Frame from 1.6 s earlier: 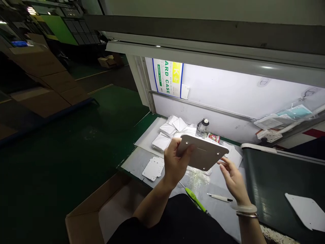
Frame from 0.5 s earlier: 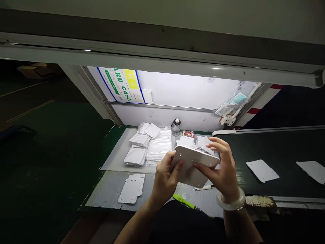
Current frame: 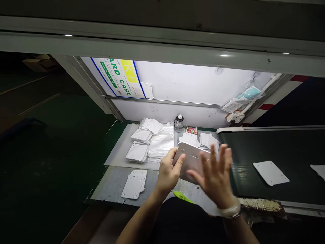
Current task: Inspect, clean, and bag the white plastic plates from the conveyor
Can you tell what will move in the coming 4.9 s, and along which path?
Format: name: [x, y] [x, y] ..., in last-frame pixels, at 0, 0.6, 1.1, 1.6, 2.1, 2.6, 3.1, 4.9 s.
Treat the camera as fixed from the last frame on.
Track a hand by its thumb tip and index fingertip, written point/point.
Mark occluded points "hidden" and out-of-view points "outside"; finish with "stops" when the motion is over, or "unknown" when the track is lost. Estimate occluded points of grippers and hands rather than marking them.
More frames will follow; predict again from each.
white plastic plate: [193, 161] [193, 177] [198, 180] [196, 181] [198, 186] [198, 183] [194, 172] [186, 171]
clear plastic bag: hidden hidden hidden [163, 141] [163, 143] [163, 141] [167, 174] [185, 173]
left hand: [184, 155]/[185, 155] [183, 152]/[184, 152] [170, 147]/[169, 145] [167, 141]/[166, 140] [166, 142]/[165, 140] [169, 145]/[170, 144] [186, 169]/[185, 168] [180, 167]/[178, 156]
right hand: [192, 168]/[199, 151] [194, 173]/[193, 174] [198, 175]/[197, 177] [197, 177]/[196, 179] [199, 181]/[198, 183] [199, 180]/[199, 180] [196, 172]/[196, 172] [186, 171]/[186, 171]

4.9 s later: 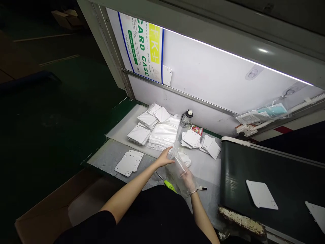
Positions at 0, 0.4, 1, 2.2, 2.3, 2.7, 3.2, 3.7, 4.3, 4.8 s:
white plastic plate: [181, 168] [183, 171] [187, 173] [173, 169] [172, 174] [168, 173] [172, 170] [173, 163] [132, 128] [161, 149]
clear plastic bag: [180, 169] [188, 177] [191, 176] [182, 174] [182, 176] [174, 175] [174, 172] [173, 163] [132, 128] [161, 150]
left hand: [176, 162]/[177, 151] [181, 167]/[180, 164] [179, 160]/[180, 160] [170, 157]/[168, 160] [168, 155]/[167, 157] [165, 163]/[163, 164] [170, 164]/[167, 164] [172, 165]/[171, 157] [128, 127]/[128, 128] [160, 148]/[157, 146]
right hand: [182, 168]/[181, 168] [204, 177]/[194, 173] [214, 179]/[211, 177] [199, 179]/[203, 184] [200, 175]/[201, 178] [189, 174]/[191, 181] [179, 174]/[181, 176] [178, 166]/[179, 161] [185, 171]/[187, 170] [179, 166]/[180, 160]

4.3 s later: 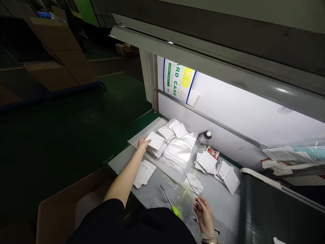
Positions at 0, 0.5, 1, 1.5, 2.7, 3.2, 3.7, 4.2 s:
white plastic plate: [155, 140] [178, 168] [194, 199] [197, 205] [162, 146] [166, 143] [166, 143] hidden
clear plastic bag: [155, 140] [178, 170] [194, 201] [196, 207] [162, 146] [166, 143] [166, 143] hidden
clear water bottle with black lid: [204, 139] [204, 139] [204, 139] [204, 139] [204, 139] [204, 139] [205, 140] [214, 188]
left hand: [150, 137]/[150, 138] [175, 165]/[173, 162] [161, 153]/[161, 146] [143, 144]/[140, 138] [159, 144]/[159, 144] [189, 141]/[190, 133] [210, 142]/[212, 138] [222, 203]/[232, 201]
right hand: [199, 200]/[200, 198] [193, 192]/[193, 184] [198, 202]/[199, 197] [199, 208]/[198, 204] [198, 203]/[198, 200] [203, 204]/[199, 212] unknown

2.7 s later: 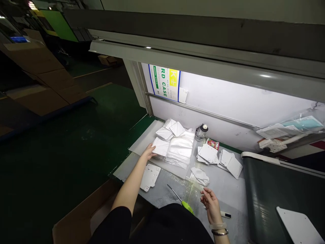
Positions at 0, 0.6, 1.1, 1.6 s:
clear water bottle with black lid: [201, 133] [201, 133] [203, 133] [217, 175]
left hand: [159, 145]/[159, 146] [187, 137]/[187, 129] [207, 134]/[208, 130] [222, 185]/[230, 181]
right hand: [204, 191]/[204, 189] [209, 191]/[207, 200] unknown

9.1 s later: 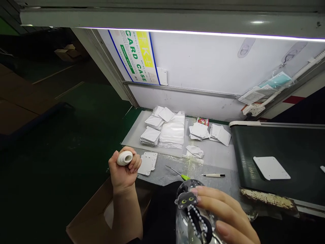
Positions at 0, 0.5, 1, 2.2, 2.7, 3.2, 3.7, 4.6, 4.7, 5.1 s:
clear water bottle with black lid: hidden hidden [197, 199] [197, 174] [211, 183] [200, 126] [195, 119] [191, 112] stops
white bottle cap: [125, 158] [136, 161] hidden [191, 169] hidden hidden hidden [192, 105] stops
left hand: [117, 150]/[133, 155] [128, 157]/[141, 156] unknown

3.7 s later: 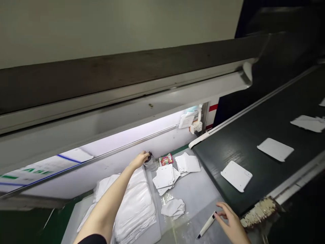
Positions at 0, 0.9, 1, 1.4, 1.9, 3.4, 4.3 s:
clear water bottle with black lid: [149, 180] [147, 163] stops
white plastic plate: [236, 176] [236, 176] [236, 176] [236, 176] [232, 173] [168, 226] [162, 179]
white plastic plate: [275, 149] [275, 149] [275, 149] [275, 149] [275, 149] [246, 146] hidden
right hand: [216, 212]/[214, 205] [214, 231]/[222, 238] [212, 243]/[214, 240] [211, 206]/[213, 188] [225, 180]/[234, 167] [244, 158]/[241, 154] outside/[185, 242]

